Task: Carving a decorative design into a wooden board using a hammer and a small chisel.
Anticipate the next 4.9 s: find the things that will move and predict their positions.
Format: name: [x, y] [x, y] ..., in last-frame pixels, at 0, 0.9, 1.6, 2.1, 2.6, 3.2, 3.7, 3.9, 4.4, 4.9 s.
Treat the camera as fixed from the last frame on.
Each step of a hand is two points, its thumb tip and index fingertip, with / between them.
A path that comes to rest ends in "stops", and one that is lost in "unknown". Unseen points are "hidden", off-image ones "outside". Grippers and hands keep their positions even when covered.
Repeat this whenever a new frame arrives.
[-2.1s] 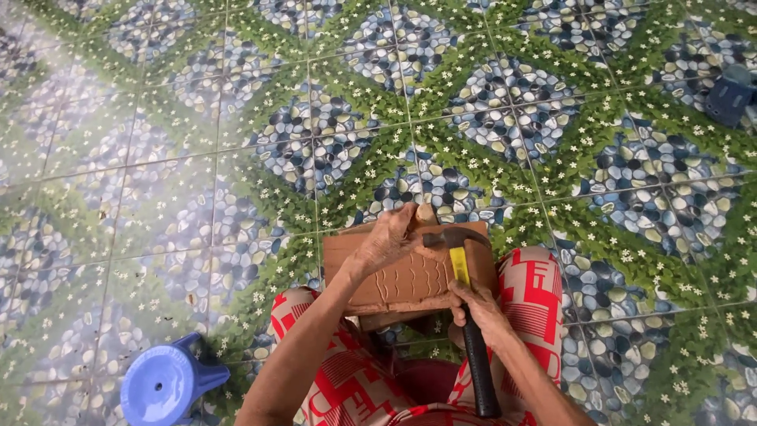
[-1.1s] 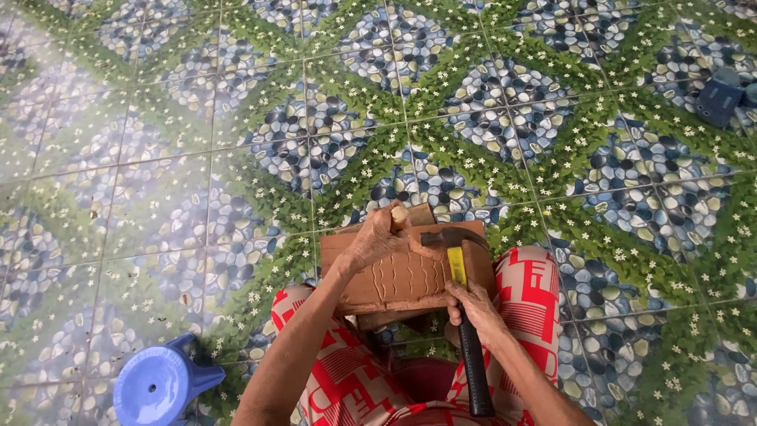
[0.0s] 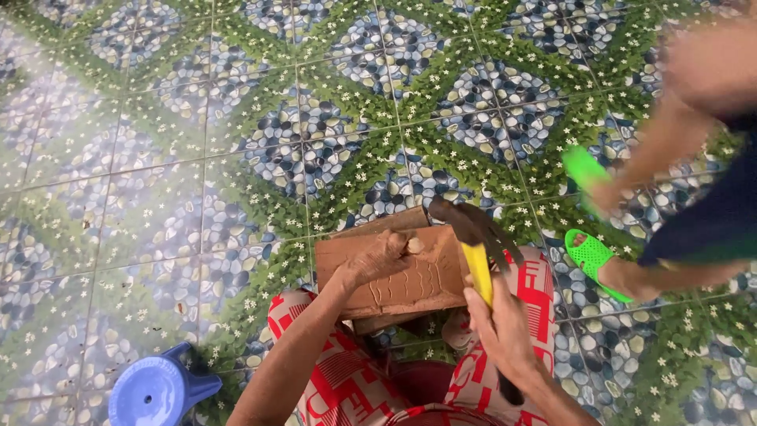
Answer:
claw hammer with yellow and black handle: [485, 291] [474, 336] [499, 366] [485, 358] [496, 372] [493, 360] [508, 361] [491, 355] [509, 360] [490, 344]
small wooden-handled chisel: [405, 248] [401, 270] [416, 274] stops
left hand: [400, 252]/[403, 252] [411, 270]/[413, 266] [437, 270]/[425, 284] [438, 273]/[426, 286] [442, 274]/[433, 286] [443, 272]/[433, 284] [440, 271]/[432, 281] [446, 283]/[432, 286] [443, 283]/[436, 284] [444, 287]/[436, 279]
right hand: [470, 295]/[467, 287] [469, 347]/[476, 328] [496, 381]/[502, 368] [493, 386]/[490, 362] [488, 380]/[489, 353] [492, 386]/[504, 359] [507, 372]/[520, 365] [493, 375]/[500, 363] [499, 378]/[511, 355] [487, 366]/[497, 344]

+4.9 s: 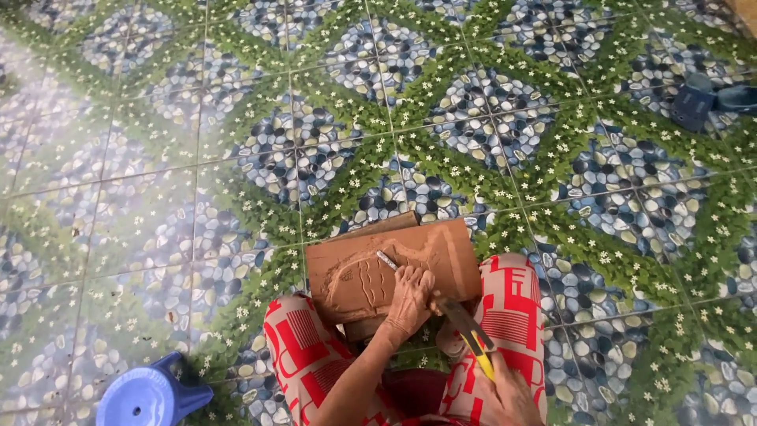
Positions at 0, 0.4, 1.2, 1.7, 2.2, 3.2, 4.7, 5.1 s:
claw hammer with yellow and black handle: [481, 355] [485, 358] [473, 237] [478, 215] [488, 224] [491, 235] [495, 224] [496, 221]
small wooden-handled chisel: [409, 280] [410, 281] [408, 221] [410, 216] stops
left hand: [436, 297]/[427, 289] [432, 291]/[432, 278] [421, 224]/[424, 212] [428, 223]/[425, 202] [428, 222]/[426, 201] [424, 215]/[420, 198] [427, 217]/[421, 208] [427, 217]/[423, 205]
right hand: [479, 377]/[488, 355] [481, 372]/[487, 346] [457, 218]/[461, 219] [461, 199]/[464, 200] [470, 207]/[472, 211] [473, 218]/[474, 226] [475, 207]/[476, 214] [474, 204]/[477, 210]

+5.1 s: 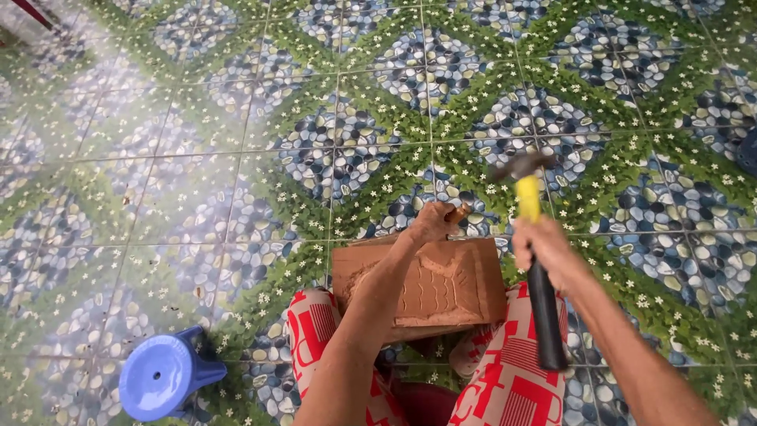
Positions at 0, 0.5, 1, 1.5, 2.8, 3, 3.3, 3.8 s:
claw hammer with yellow and black handle: [535, 243] [524, 259] [521, 259] [522, 260] [521, 260] [530, 257] [549, 243] [566, 232]
right hand: [513, 222]/[515, 228] [505, 237]/[509, 245] [503, 245]/[506, 247] [503, 239]/[507, 245] [504, 241]/[511, 244] [508, 234]/[515, 246] [533, 225]/[542, 238] [553, 210]/[554, 234]

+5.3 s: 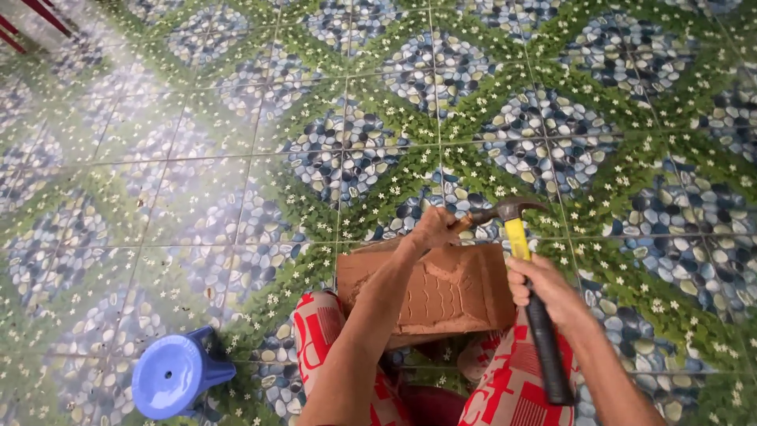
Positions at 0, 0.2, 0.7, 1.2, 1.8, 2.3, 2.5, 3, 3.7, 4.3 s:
claw hammer with yellow and black handle: [528, 282] [551, 273] [522, 288] [580, 248] [555, 281] [588, 252] [520, 278] [560, 258] [522, 283] [526, 286]
right hand: [514, 263]/[516, 276] [531, 249]/[536, 256] [503, 261]/[510, 271] [567, 233]/[573, 251] [538, 255]/[544, 264] [565, 239]/[573, 239] [502, 259]/[509, 263] [536, 248]/[549, 261] [506, 269]/[517, 264] [509, 265]/[526, 272]

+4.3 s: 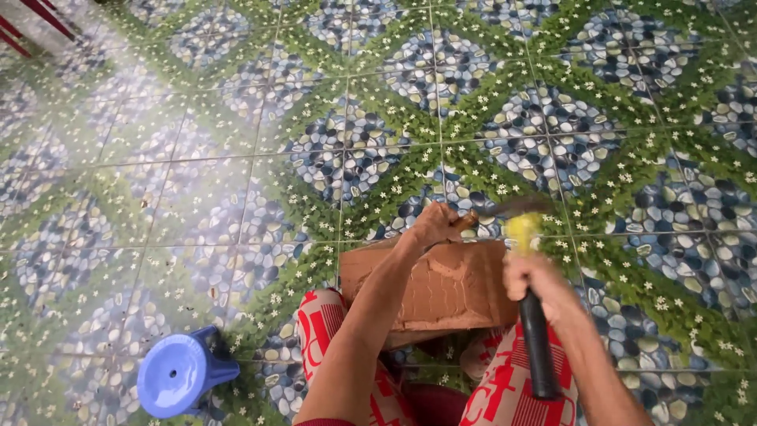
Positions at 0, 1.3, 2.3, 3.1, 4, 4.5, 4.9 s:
claw hammer with yellow and black handle: [529, 282] [556, 292] [526, 302] [560, 313] [548, 334] [576, 337] [531, 345]
small wooden-handled chisel: [450, 228] [450, 237] [449, 240] [449, 246] [459, 249] stops
left hand: [458, 236]/[450, 226] [467, 234]/[465, 224] [461, 226]/[468, 235] [462, 245]/[461, 245] [475, 231]/[483, 232] [474, 253]/[480, 255] [456, 241]/[483, 239]
right hand: [511, 261]/[528, 268] [542, 264]/[549, 274] [507, 273]/[513, 281] [543, 286]/[548, 286] [531, 318]/[540, 322] [571, 317]/[574, 318] [513, 336]/[521, 335]

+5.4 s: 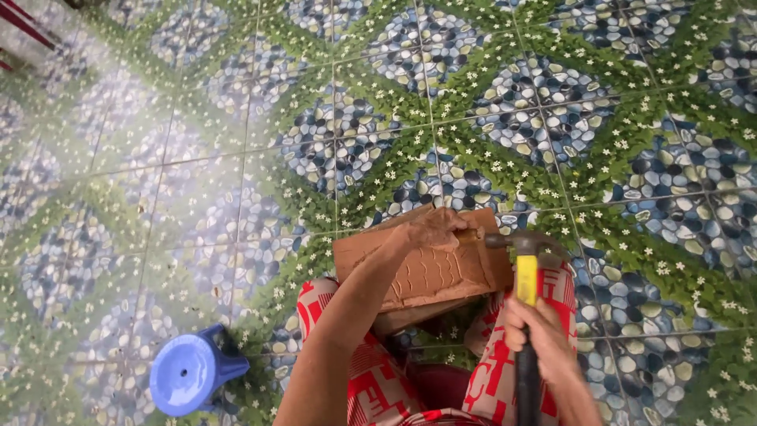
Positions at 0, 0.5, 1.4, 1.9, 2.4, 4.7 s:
claw hammer with yellow and black handle: [526, 319] [519, 321] [579, 327] [586, 334] [576, 327] [393, 341]
small wooden-handled chisel: [453, 238] [456, 239] [439, 240] [427, 222] [342, 239] [370, 262]
left hand: [471, 237]/[458, 240] [464, 237]/[469, 242] [459, 258]/[468, 228] [431, 220]/[441, 221] [336, 229]/[330, 233] [373, 273]/[366, 264]
right hand: [513, 301]/[511, 308] [511, 314]/[514, 314] [568, 304]/[573, 313] [575, 310]/[580, 320] [563, 309]/[564, 312] [388, 337]/[390, 337]

